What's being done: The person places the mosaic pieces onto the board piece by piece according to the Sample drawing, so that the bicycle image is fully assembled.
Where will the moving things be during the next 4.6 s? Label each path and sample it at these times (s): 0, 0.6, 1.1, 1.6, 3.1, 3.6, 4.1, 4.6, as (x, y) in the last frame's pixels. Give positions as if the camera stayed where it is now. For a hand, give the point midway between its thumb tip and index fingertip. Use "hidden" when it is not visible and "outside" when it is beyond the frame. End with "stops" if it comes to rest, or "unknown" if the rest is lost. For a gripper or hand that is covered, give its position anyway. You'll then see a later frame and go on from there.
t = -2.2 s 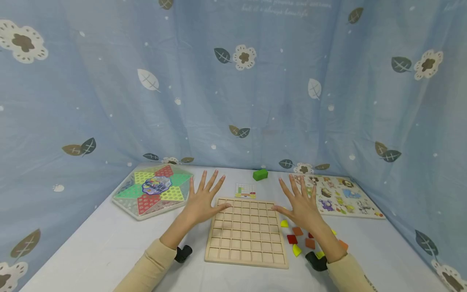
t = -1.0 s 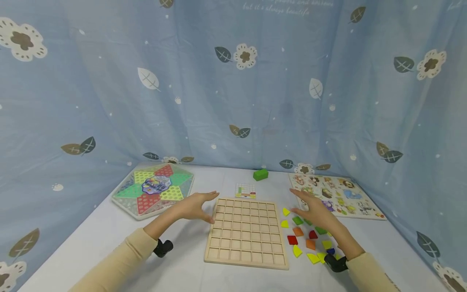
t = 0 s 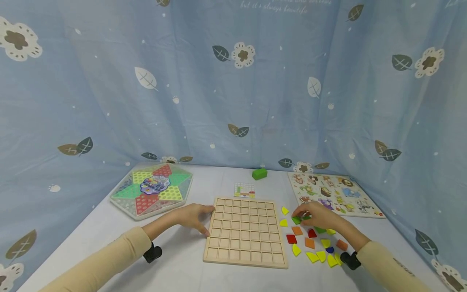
green square tile: (296, 220) (296, 215) (270, 209) (246, 204) (227, 216) stops
right hand: (296, 223) (294, 218) (269, 211) (244, 206) (225, 217) (242, 212) (266, 214) (291, 215)

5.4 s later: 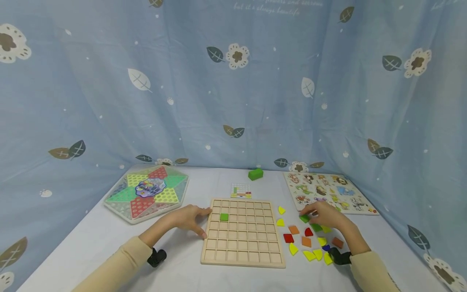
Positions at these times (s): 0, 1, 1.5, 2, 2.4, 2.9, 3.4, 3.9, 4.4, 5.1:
green square tile: (304, 218) (295, 214) (269, 220) (243, 220) (228, 224) (223, 226) stops
right hand: (304, 222) (294, 217) (268, 221) (241, 223) (225, 226) (219, 228) (220, 228) (225, 225) (252, 220) (282, 227)

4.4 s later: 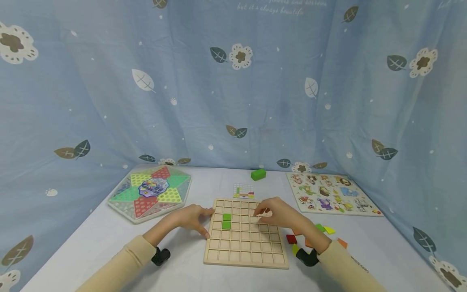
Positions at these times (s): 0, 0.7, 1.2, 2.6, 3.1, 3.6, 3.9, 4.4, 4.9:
yellow angled tile: (284, 223) (284, 223) (283, 224) (263, 217) (242, 216) (233, 217) stops
right hand: (255, 220) (285, 228) (284, 228) (262, 219) (240, 218) (230, 220) (230, 221) (231, 219) (241, 214)

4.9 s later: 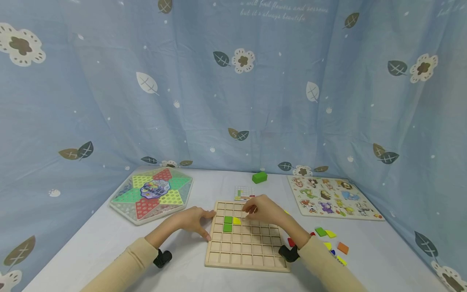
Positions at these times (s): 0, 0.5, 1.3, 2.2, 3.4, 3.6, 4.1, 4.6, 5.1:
yellow angled tile: hidden hidden (285, 215) (285, 213) (239, 224) (237, 225) (259, 222) (287, 227) (287, 227)
right hand: (243, 217) (266, 214) (284, 217) (286, 216) (239, 227) (237, 227) (260, 224) (289, 226) (315, 236)

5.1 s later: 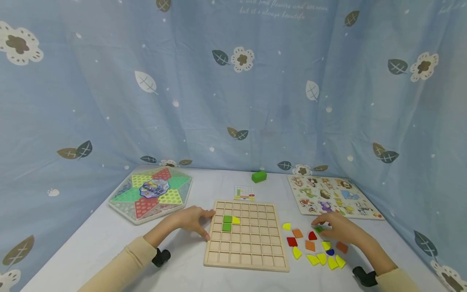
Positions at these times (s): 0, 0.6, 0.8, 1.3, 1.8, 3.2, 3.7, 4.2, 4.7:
green square tile: (319, 230) (313, 226) (304, 224) (273, 222) (242, 228) (226, 236) stops
right hand: (315, 235) (313, 231) (303, 227) (272, 225) (240, 232) (228, 236) (259, 227) (282, 229) (286, 230)

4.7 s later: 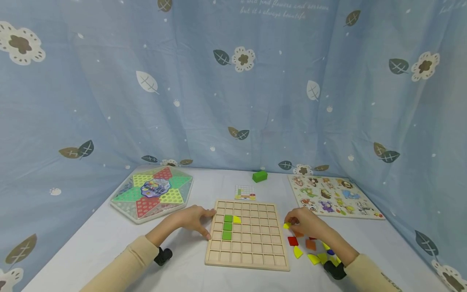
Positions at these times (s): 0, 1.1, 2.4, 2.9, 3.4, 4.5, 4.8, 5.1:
yellow angled tile: (286, 226) (258, 223) (216, 244) stops
right hand: (287, 229) (257, 226) (214, 246) (214, 248) (231, 247) (287, 231) (295, 246) (299, 256)

